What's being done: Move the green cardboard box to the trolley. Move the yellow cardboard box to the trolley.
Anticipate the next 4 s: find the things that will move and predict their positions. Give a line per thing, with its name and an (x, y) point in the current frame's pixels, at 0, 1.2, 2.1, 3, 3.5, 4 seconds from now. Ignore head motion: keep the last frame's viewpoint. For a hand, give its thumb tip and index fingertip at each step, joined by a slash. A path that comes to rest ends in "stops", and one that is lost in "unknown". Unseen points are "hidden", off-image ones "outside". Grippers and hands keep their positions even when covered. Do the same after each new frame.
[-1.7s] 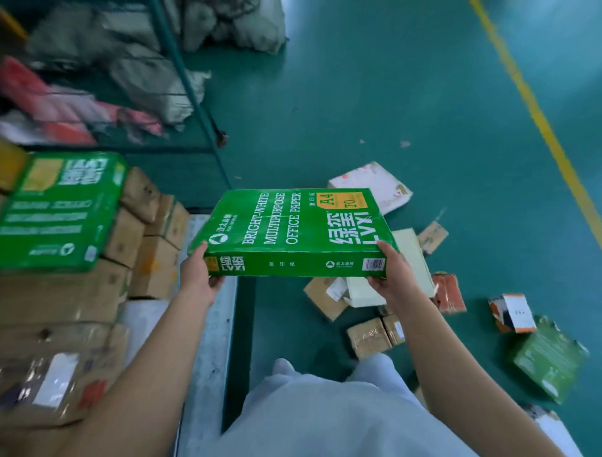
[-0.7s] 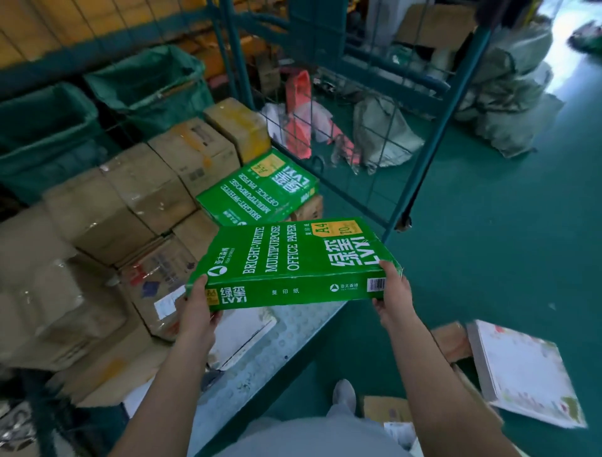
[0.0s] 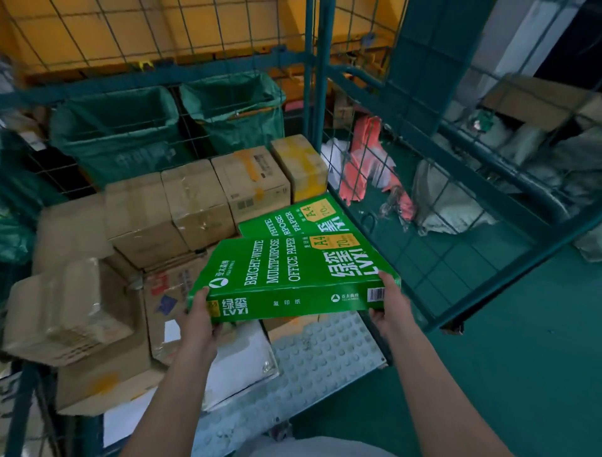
green A4 office paper box: (293, 273) (293, 245) (298, 244) (298, 237) stops
left hand: (208, 289)/(206, 296) (252, 246)/(254, 251) (272, 245)/(254, 266) (279, 263)/(280, 270) (338, 310)/(339, 314) (489, 419)/(488, 423)
right hand: (377, 270)/(382, 286) (354, 215)/(352, 226) (346, 230)/(345, 233) (337, 258)/(334, 265) (392, 361)/(386, 360) outside

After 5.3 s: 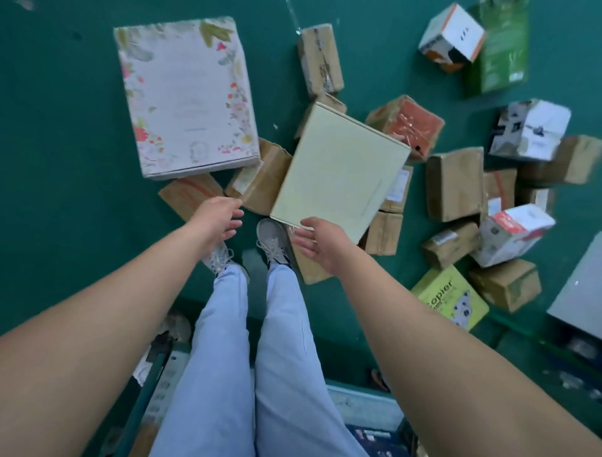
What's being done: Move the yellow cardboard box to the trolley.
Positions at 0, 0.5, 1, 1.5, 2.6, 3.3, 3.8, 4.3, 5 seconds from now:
yellow koala Copier paper box: (451, 298) (451, 298) (451, 298) (451, 298) (451, 298) (448, 303) (454, 316) (514, 351) (587, 418)
left hand: (238, 201)/(240, 204) (309, 227)/(308, 232) (352, 245)/(350, 246) (413, 265)/(405, 265) (511, 352)/(504, 349) (425, 309)/(415, 303) (441, 307)/(428, 299) (523, 335)/(501, 324) outside
right hand: (308, 228)/(303, 234) (350, 244)/(340, 246) (398, 262)/(386, 262) (437, 310)/(422, 304) (503, 382)/(494, 377) (453, 344)/(458, 349) (469, 355)/(463, 360) (545, 402)/(527, 400) outside

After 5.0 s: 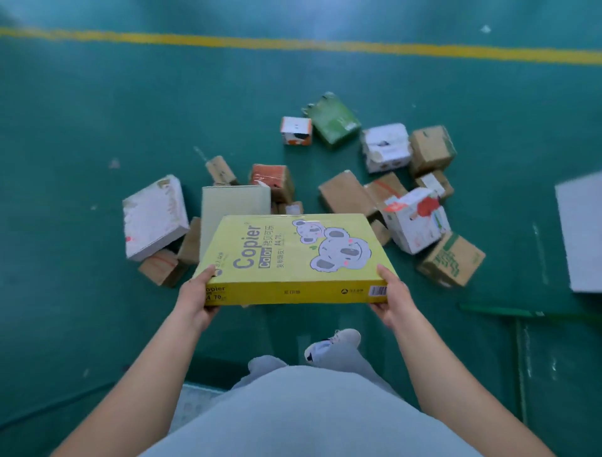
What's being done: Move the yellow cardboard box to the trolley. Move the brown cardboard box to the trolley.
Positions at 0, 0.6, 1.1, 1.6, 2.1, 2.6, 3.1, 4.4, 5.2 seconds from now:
yellow koala Copier paper box: (293, 256) (81, 378) outside outside outside outside outside outside hidden
left hand: (217, 269)/(218, 274) outside outside outside outside outside outside outside outside/(378, 456)
right hand: (376, 265)/(377, 275) (154, 298)/(180, 293) (73, 369)/(97, 354) outside outside outside outside outside outside

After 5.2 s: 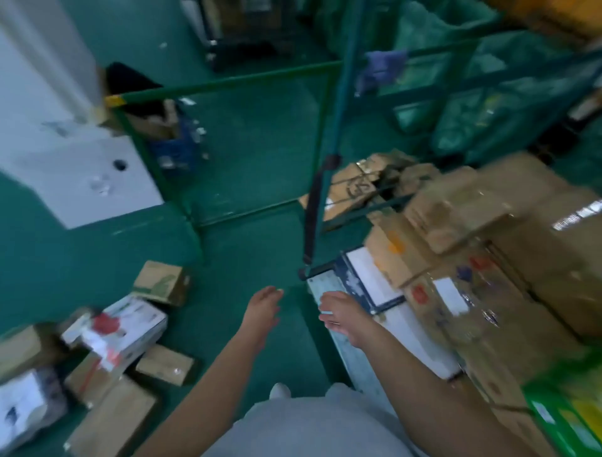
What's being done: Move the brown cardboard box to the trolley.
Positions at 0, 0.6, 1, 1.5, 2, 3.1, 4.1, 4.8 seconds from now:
brown cardboard box with green print: (161, 283) (161, 283) (161, 283) (161, 283) (161, 283) (153, 287) (127, 238) (260, 268)
left hand: (280, 291)/(277, 290) (185, 310)/(184, 314) (171, 309)/(170, 311) (99, 307)/(102, 310) (57, 315)/(64, 319) (150, 295)/(153, 301) (93, 239)/(99, 251) (247, 245)/(245, 253)
right hand: (321, 301)/(321, 298) (213, 266)/(212, 270) (198, 261)/(199, 266) (131, 262)/(134, 266) (78, 270)/(87, 274) (162, 279)/(170, 272) (125, 218)/(147, 219) (280, 251)/(298, 264)

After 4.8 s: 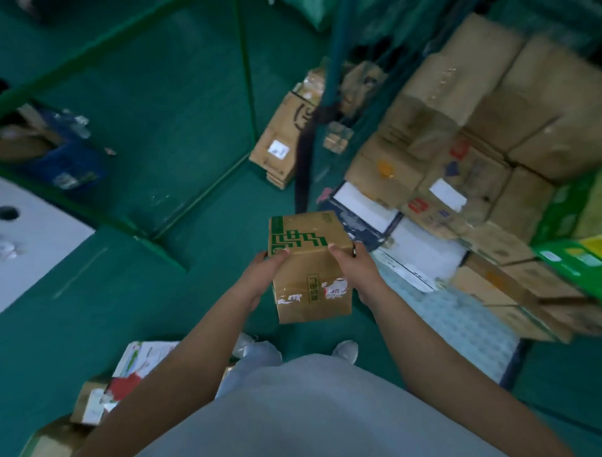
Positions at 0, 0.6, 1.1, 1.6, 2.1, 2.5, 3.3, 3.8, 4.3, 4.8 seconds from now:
brown cardboard box with green print: (309, 266) (492, 253) (525, 205) (548, 158) (532, 159) (543, 165) (559, 175) stops
left hand: (289, 251)/(286, 258) (510, 230)/(487, 230) (530, 181)/(513, 187) (519, 155)/(514, 160) (512, 142)/(492, 159) (512, 157)/(513, 170) (566, 159)/(541, 160) (591, 170)/(552, 168) (521, 227)/(487, 224) (370, 264)/(365, 268)
right hand: (329, 241)/(343, 243) (557, 241)/(555, 244) (584, 189)/(595, 187) (574, 152)/(585, 141) (535, 161)/(548, 139) (546, 160)/(557, 143) (574, 184)/outside (577, 206)/(598, 198) (535, 246)/(524, 244) (397, 271)/(391, 271)

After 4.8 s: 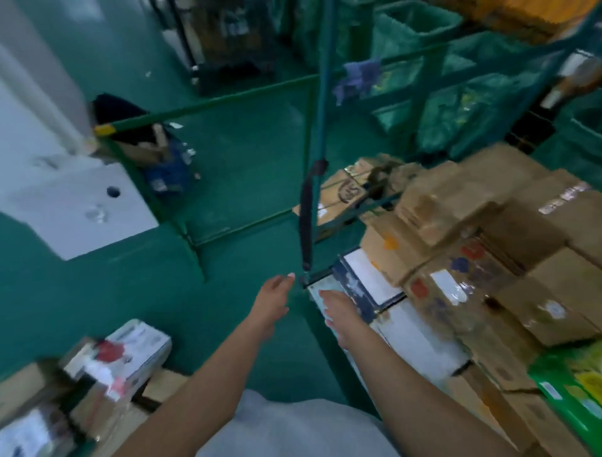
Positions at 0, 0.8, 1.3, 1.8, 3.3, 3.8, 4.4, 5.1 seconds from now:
left hand: (292, 274)/(292, 281) outside outside outside outside outside outside outside
right hand: (317, 293)/(318, 296) (20, 363)/(26, 369) outside outside outside outside outside outside

